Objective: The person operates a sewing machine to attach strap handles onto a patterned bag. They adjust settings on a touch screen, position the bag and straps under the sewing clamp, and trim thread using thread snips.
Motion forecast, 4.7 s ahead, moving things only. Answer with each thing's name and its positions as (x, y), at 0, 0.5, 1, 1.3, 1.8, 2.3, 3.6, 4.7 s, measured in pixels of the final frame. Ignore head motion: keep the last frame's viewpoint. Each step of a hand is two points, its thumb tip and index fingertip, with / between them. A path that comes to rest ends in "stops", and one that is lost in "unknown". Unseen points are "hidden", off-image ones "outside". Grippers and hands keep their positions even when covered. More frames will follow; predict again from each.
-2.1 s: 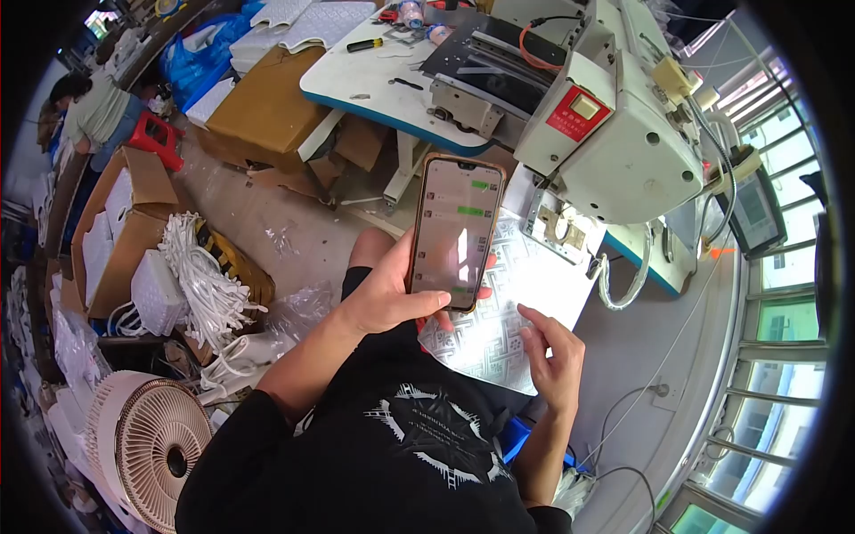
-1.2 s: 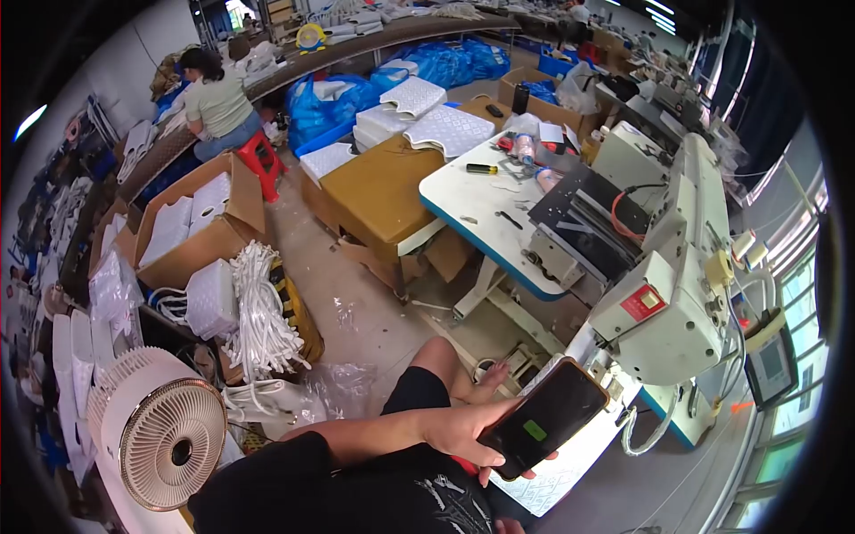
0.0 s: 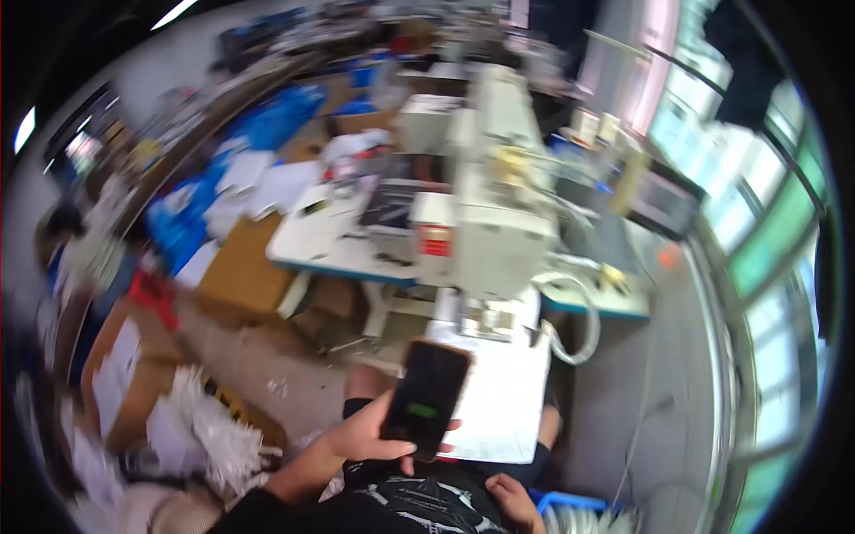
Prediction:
smartphone in orange case: (426, 398) (462, 411) (500, 416) (512, 410) (501, 407) (475, 399) (458, 399) (465, 378)
left hand: (410, 450)/(436, 388) (446, 461)/(469, 396) (491, 459)/(496, 405) (504, 453)/(511, 406) (498, 449)/(499, 405) (472, 446)/(471, 395) (455, 448)/(455, 391) (433, 454)/(457, 390)
right hand: (486, 487)/(483, 486) (521, 427)/(531, 416) (525, 416)/(541, 409) (530, 416)/(544, 411) (536, 414)/(547, 411) (705, 481)/(767, 379) unknown

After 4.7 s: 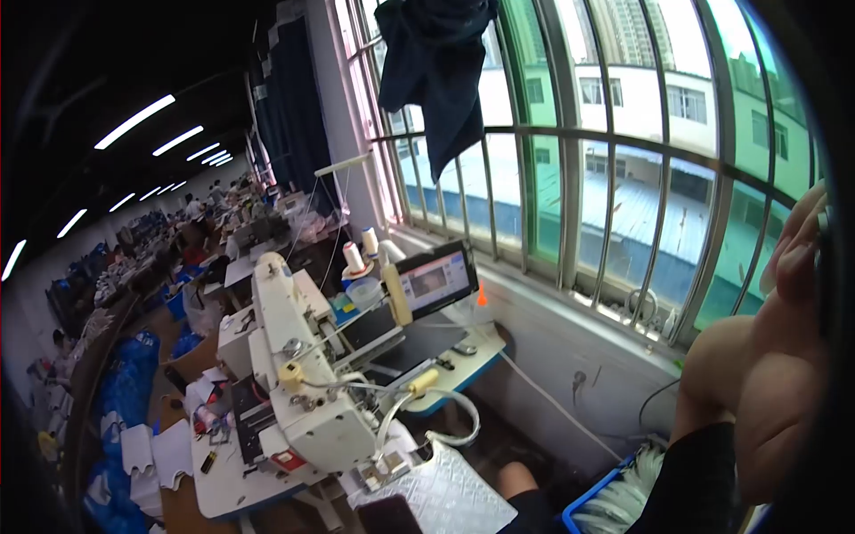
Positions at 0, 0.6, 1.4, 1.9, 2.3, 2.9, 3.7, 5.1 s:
smartphone in orange case: (389, 518) outside outside outside outside outside (263, 525) (259, 482)
white patterned handbag: (448, 497) (448, 497) (448, 497) (448, 497) (448, 497) (448, 497) (448, 497) (437, 516)
left hand: outside/(392, 528) outside outside/(391, 533) outside outside outside outside/(266, 521) (399, 481)/(376, 467)
right hand: (767, 325)/(784, 286) (736, 328)/(747, 282) (796, 331)/(800, 300) (751, 352)/(765, 317) (762, 313)/(770, 284) (736, 347)/(746, 319) (491, 442)/(485, 439) (386, 441)/(384, 436)

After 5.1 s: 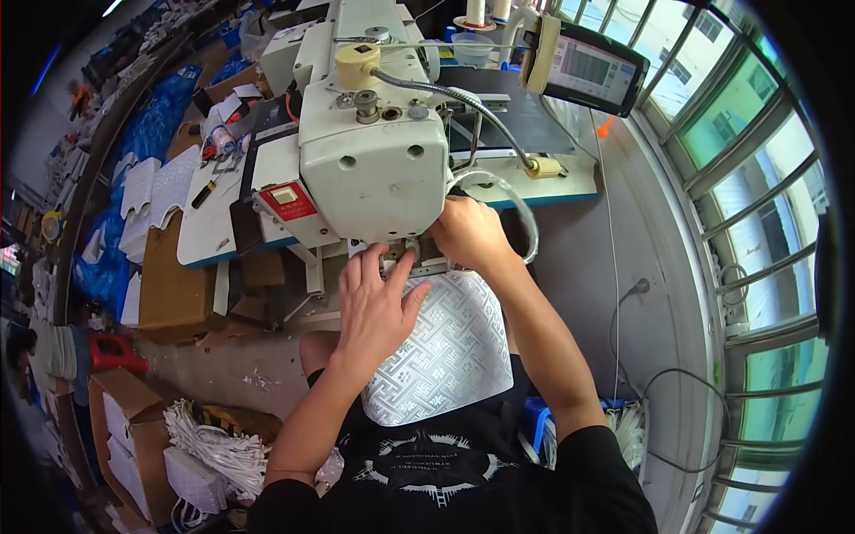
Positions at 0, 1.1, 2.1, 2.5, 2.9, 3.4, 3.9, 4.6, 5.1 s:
left hand: (427, 288)/(407, 254) (430, 276)/(408, 243) (418, 294)/(407, 263) (425, 290)/(408, 255) (428, 281)/(409, 248) (409, 267)/(405, 249) (408, 256)/(406, 246) (407, 266)/(411, 253) (410, 281)/(414, 259)
right hand: (434, 223)/(434, 215) (424, 238)/(417, 226) (439, 235)/(436, 220) (425, 235)/(418, 225) (432, 227)/(420, 215) (431, 238)/(418, 234) (441, 212)/(442, 208) (421, 229)/(421, 223) (425, 234)/(417, 230)

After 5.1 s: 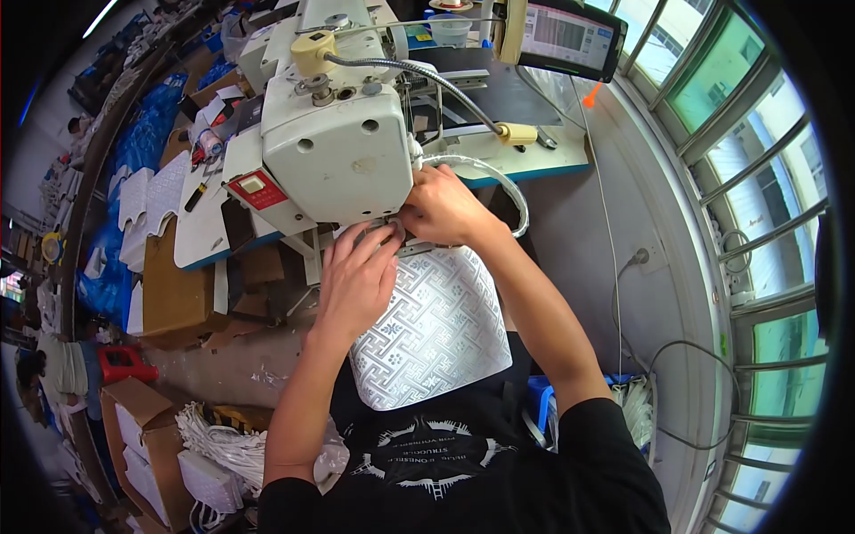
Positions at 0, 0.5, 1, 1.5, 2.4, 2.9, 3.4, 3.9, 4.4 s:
white patterned handbag: (427, 326) (426, 324) (421, 323) (413, 324) (408, 318) (406, 318) (415, 306) (414, 321) (408, 318)
left hand: (393, 262)/(396, 239) (396, 262)/(394, 238) (405, 275)/(394, 235) (419, 277)/(391, 243) (414, 269)/(385, 240) (406, 271)/(381, 238) (388, 267)/(371, 234) (385, 289)/(369, 252) (377, 397)/(334, 341)
right hand: (407, 214)/(399, 210) (403, 219)/(401, 214) (398, 222)/(397, 207) (398, 224)/(385, 207) (409, 223)/(414, 214) (401, 224)/(409, 214) (405, 209)/(420, 205) (402, 226)/(403, 218) (451, 221)/(444, 186)

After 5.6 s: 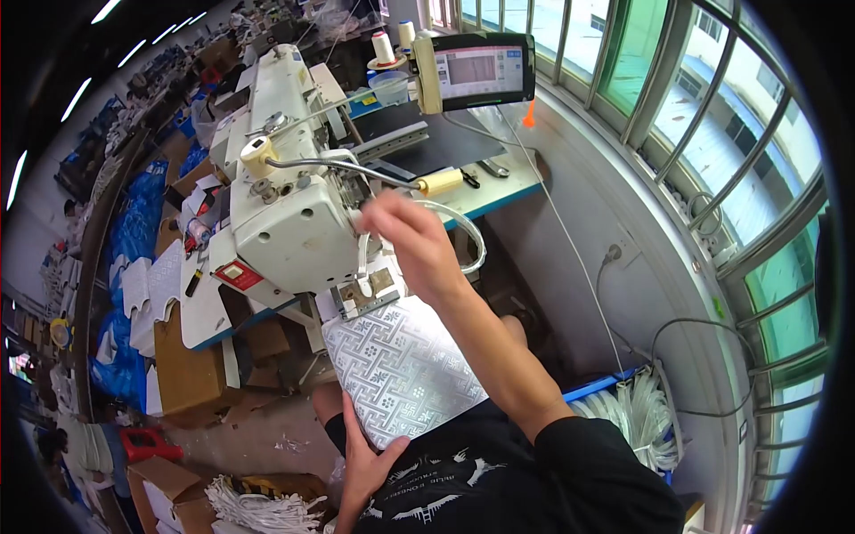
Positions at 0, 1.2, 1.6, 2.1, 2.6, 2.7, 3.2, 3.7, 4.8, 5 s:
white patterned handbag: (405, 367) (478, 373) (476, 369) (476, 369) (478, 370) (477, 369) (477, 372) (433, 376) (358, 390) (360, 390)
black thread snips: (469, 179) (469, 179) (469, 179) (474, 198) (468, 274) (467, 274) (455, 279) (492, 169) hidden hidden
left hand: (403, 440)/(345, 395) (446, 438)/(410, 379) (443, 429)/(407, 377) (437, 429)/(408, 374) (434, 426)/(410, 372) (434, 426)/(410, 373) (436, 430)/(411, 374) (372, 414)/(361, 389) (323, 433)/(328, 428) (323, 433)/(328, 429)
right hand: (380, 227)/(355, 219) (482, 291)/(474, 270) (468, 196)/(469, 183) (483, 206)/(485, 200) (470, 275)/(473, 273) (462, 282)/(469, 278) (446, 291)/(458, 282) (485, 179)/(485, 165) (499, 108)/(502, 83) (515, 108)/(519, 85)

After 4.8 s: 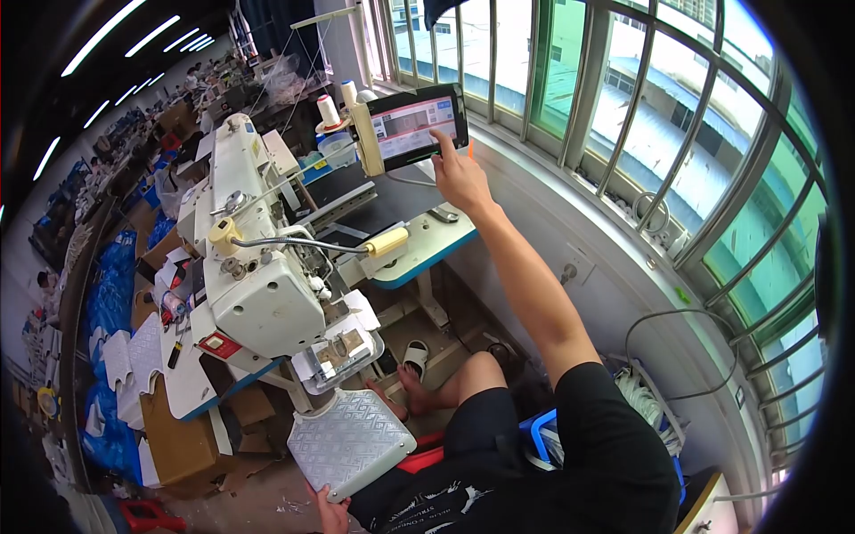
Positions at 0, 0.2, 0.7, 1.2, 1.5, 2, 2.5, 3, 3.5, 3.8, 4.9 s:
white patterned handbag: (347, 443) (349, 444) (347, 443) (349, 444) (348, 444) (347, 445) (348, 443) (346, 444) (328, 485) (324, 491) (322, 495)
left hand: (320, 488)/(325, 483) (321, 488)/(325, 484) (328, 495)/(325, 487) (321, 488)/(322, 482) (321, 488)/(312, 478) (322, 489)/(311, 480) (321, 491)/(325, 486) (322, 493)/(318, 485) outside/(306, 533) outside outside
right hand: (436, 160)/(436, 135) (450, 157)/(452, 134) (458, 162)/(457, 140) (444, 156)/(441, 137) (461, 154)/(461, 138) (450, 156)/(448, 135) (440, 154)/(436, 131) (460, 159)/(457, 140) (425, 400)/(419, 394) (369, 456)/(355, 431) (357, 461)/(343, 432)

